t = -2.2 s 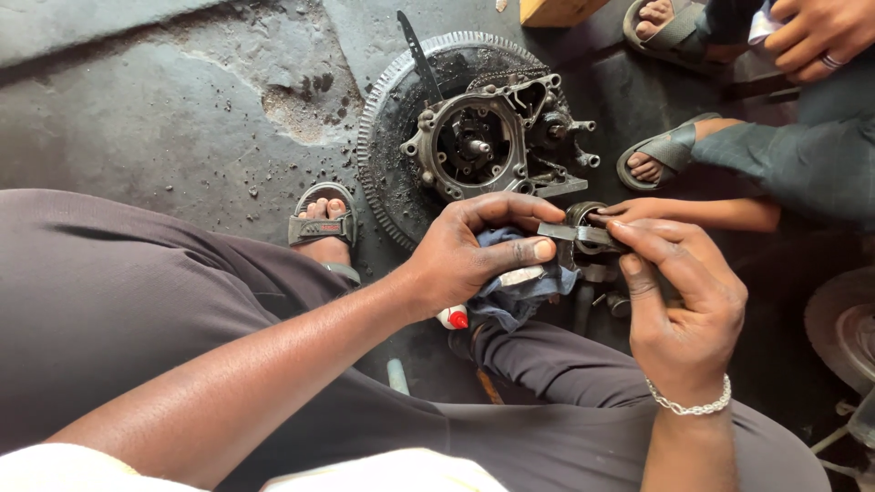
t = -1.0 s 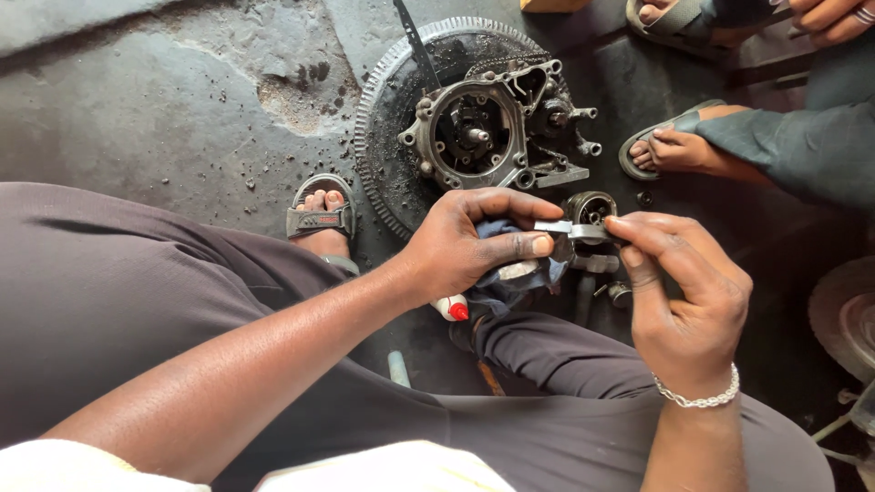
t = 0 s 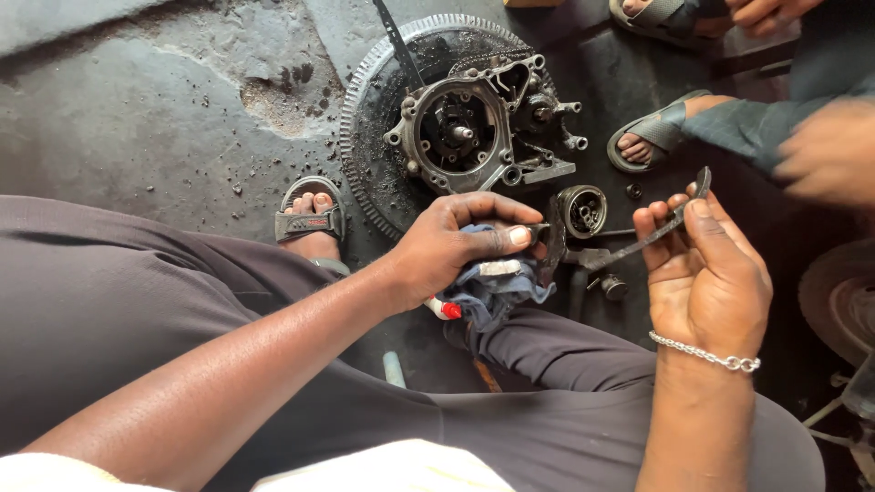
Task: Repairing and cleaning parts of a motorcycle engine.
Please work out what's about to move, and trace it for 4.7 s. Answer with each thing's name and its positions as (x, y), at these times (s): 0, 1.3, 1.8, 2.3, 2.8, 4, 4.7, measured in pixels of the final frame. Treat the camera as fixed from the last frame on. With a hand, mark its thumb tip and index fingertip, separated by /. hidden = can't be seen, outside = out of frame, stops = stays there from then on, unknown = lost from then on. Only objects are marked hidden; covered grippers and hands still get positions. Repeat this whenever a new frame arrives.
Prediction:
long curved black chain guide: (648, 239) (640, 234) (637, 233) (637, 233) (638, 234) (769, 247) (649, 218)
small metal bracket with a hole: (535, 228) (544, 265) hidden hidden hidden (543, 243) (538, 240)
blue cleaning rag: (495, 282) (493, 317) (493, 318) (493, 319) (495, 314) (502, 253) (494, 248)
left hand: (522, 236)/(536, 222) (534, 250)/(542, 269) (535, 251)/(542, 270) (536, 255)/(546, 265) (538, 256)/(549, 264) (539, 264)/(537, 235) (538, 259)/(530, 235)
right hand: (702, 205)/(690, 190) (702, 197)/(703, 185) (700, 196)/(702, 182) (703, 197)/(699, 181) (703, 197)/(701, 183) outside (630, 233)/(626, 212)

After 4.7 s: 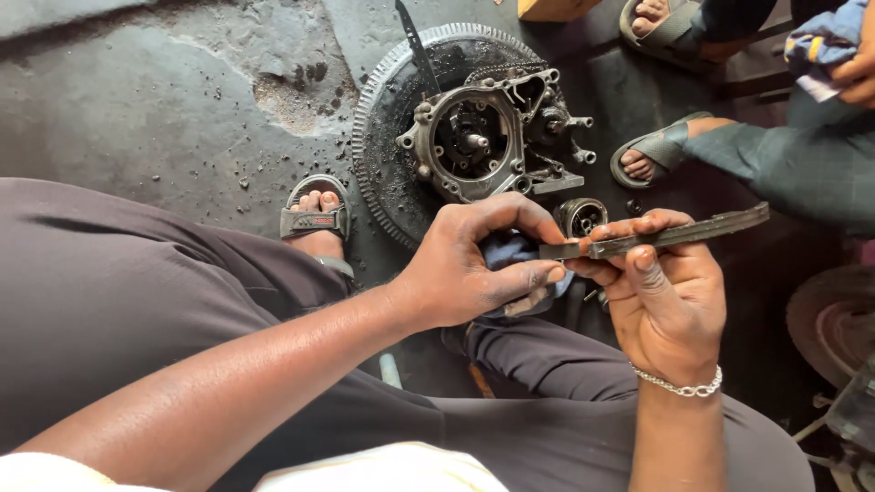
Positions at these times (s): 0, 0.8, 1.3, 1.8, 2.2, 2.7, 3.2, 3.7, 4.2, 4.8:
long curved black chain guide: (666, 236) (664, 241) (654, 240) (723, 221) (599, 210) (674, 234) (674, 237) (676, 242) (681, 250) (685, 267)
small metal bracket with a hole: (558, 251) (557, 254) (557, 252) (557, 248) (546, 222) (537, 232) (543, 240) (544, 245) (543, 260) (546, 270)
blue cleaning rag: (514, 257) (513, 255) (512, 254) (511, 252) (521, 269) (513, 269) (521, 275) (522, 280) (513, 264) (514, 272)
left hand: (557, 270)/(550, 246) (560, 277)/(554, 245) (561, 275)/(554, 248) (556, 272)/(548, 235) (545, 245)/(538, 217) (537, 251)/(530, 227) (544, 258)/(533, 233) (549, 272)/(532, 234) (559, 296)/(534, 249) (553, 310)/(538, 261)
right hand: (646, 250)/(642, 229) (633, 256)/(634, 234) (631, 252)/(632, 226) (629, 252)/(635, 237) (629, 240)/(623, 228) (714, 237)/(699, 246) (722, 231)/(697, 241) (736, 245)/(700, 257) (738, 257)/(700, 260) (755, 281)/(711, 275)

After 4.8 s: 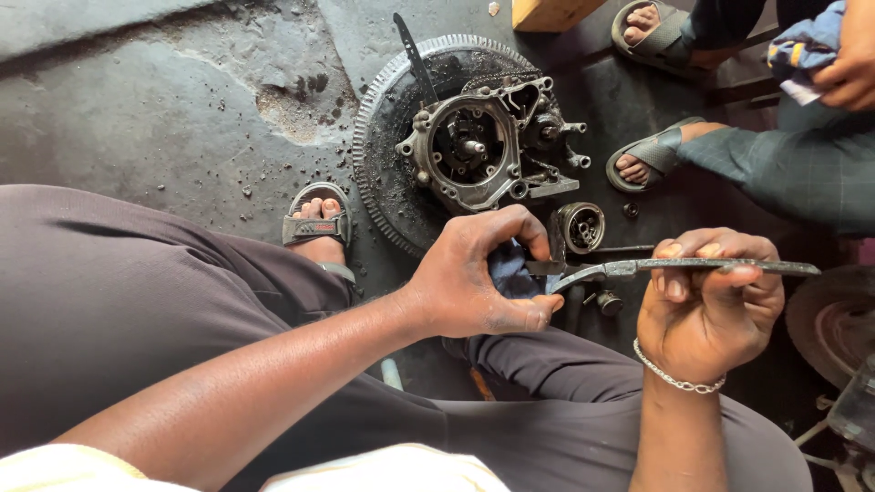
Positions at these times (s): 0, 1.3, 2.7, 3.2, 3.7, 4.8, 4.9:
long curved black chain guide: (681, 264) (613, 237) (628, 229) (620, 235) (618, 237) (591, 239) (590, 240)
small metal bracket with a hole: (544, 268) (519, 241) (530, 244) (540, 242) (548, 246) (544, 230) (543, 230)
blue cleaning rag: (513, 271) (499, 259) (504, 278) (506, 289) (507, 290) (501, 242) (502, 241)
left hand: (551, 307)/(536, 259) (527, 266)/(510, 234) (530, 260)/(531, 236) (538, 260)/(556, 230) (540, 262)/(558, 232) (531, 248)/(539, 211) (533, 247)/(540, 206)
right hand: (749, 276)/(707, 271) (690, 204)/(621, 192) (669, 220)/(634, 177) (668, 221)/(628, 186) (648, 222)/(619, 190) (550, 257)/(572, 207) (547, 258)/(571, 206)

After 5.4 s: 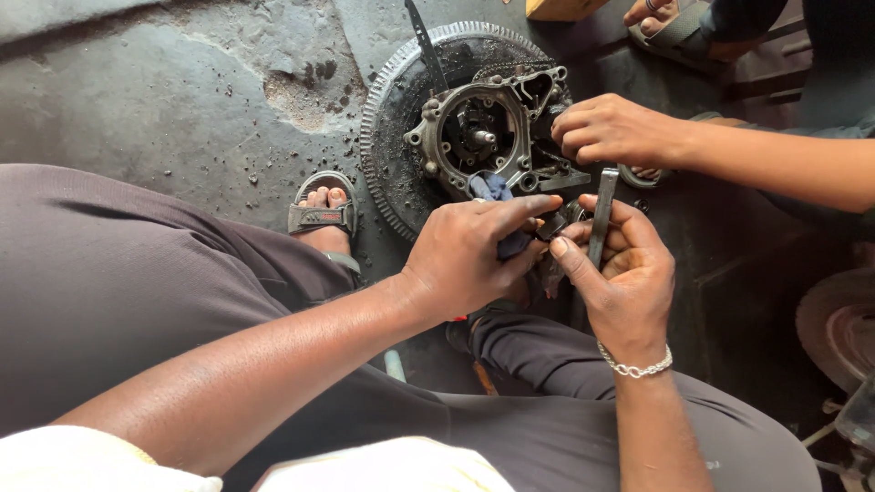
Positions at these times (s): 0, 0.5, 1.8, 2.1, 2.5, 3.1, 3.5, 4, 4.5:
long curved black chain guide: (599, 232) (594, 230) (611, 234) (612, 234) (608, 233) (594, 241) (595, 240) (603, 232) (575, 240)
small metal bracket with a hole: (551, 227) (556, 231) (559, 231) (559, 233) (557, 230) (535, 269) (551, 256) (555, 231) (539, 225)
blue cleaning rag: (510, 241) (517, 242) (519, 282) (518, 283) (515, 279) (507, 270) (516, 289) (513, 285) (507, 280)
left hand: (542, 251)/(556, 196) (542, 258)/(559, 193) (555, 252)/(565, 229) (554, 252)/(564, 229) (552, 252)/(558, 230) (524, 282)/(531, 259) (540, 264)/(539, 249) (550, 251)/(554, 226) (540, 243)/(542, 226)
right hand: (557, 246)/(582, 201) (558, 248)/(580, 202) (586, 251)/(598, 205) (586, 251)/(598, 205) (583, 253)/(595, 206) (568, 259)/(579, 212) (576, 265)/(581, 210) (581, 260)/(589, 205) (540, 259)/(559, 216)

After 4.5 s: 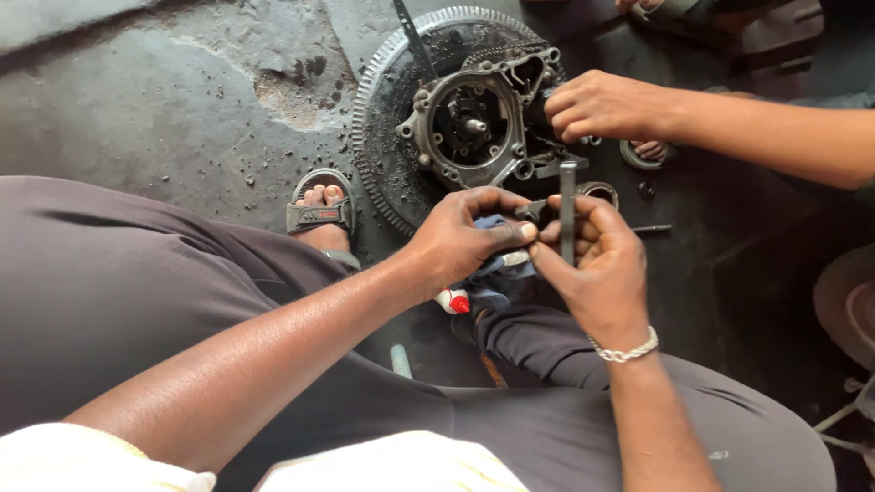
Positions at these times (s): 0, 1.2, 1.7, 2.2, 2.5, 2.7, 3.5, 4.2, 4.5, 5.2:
long curved black chain guide: (567, 225) (582, 220) (611, 227) (612, 227) (610, 227) (608, 228) (620, 213) (605, 209) (608, 207) (611, 204)
small metal bracket with a hole: (530, 212) (547, 238) (577, 236) (579, 228) (578, 227) (576, 228) (582, 220) (568, 221) stops
blue cleaning rag: (500, 269) (508, 279) (507, 280) (504, 285) (500, 284) (501, 283) (452, 167) hidden hidden hidden
left hand: (532, 231)/(534, 213) (533, 253)/(537, 230) (537, 238)/(548, 237) (546, 260)/(549, 246) (533, 268)/(535, 257) (528, 258)/(530, 240) (445, 117)/(448, 103) (419, 117)/(433, 111) (432, 116)/(441, 112) (423, 109)/(421, 107)
right hand: (533, 247)/(551, 203) (555, 232)/(570, 204) (600, 227)/(599, 195) (603, 223)/(600, 193) (598, 221)/(598, 193) (596, 221)/(597, 194) (604, 213)/(605, 186) (590, 212)/(588, 182) stops

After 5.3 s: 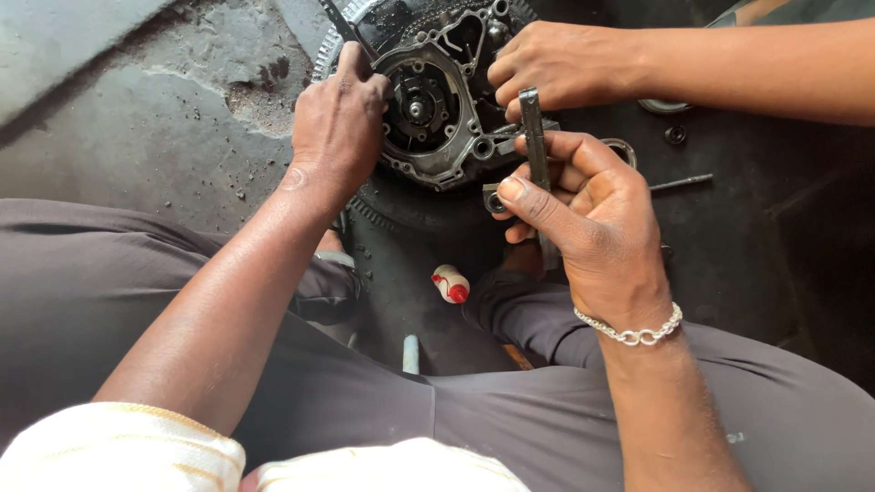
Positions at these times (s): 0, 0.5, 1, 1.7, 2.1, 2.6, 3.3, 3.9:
long curved black chain guide: (539, 171) (544, 168) (563, 163) (584, 140) (654, 210) (710, 267) hidden hidden
small metal bracket with a hole: (494, 200) (497, 197) (518, 187) (534, 161) hidden hidden hidden hidden
blue cleaning rag: hidden hidden hidden hidden hidden (390, 338) (518, 299) (537, 208)
left hand: (370, 100)/(375, 93) (354, 100)/(364, 94) (359, 102)/(360, 101) (367, 101)/(385, 84) (428, 209)/(391, 195) (446, 325)/(416, 301) (543, 262)/(532, 257) (550, 185)/(552, 168)
right hand: (510, 186)/(516, 146) (515, 185)/(524, 143) (535, 174)/(542, 134) (557, 147)/(569, 108) (515, 112)/(526, 110) (515, 129)/(516, 123) (507, 145)/(518, 141) (542, 263)/(537, 232)

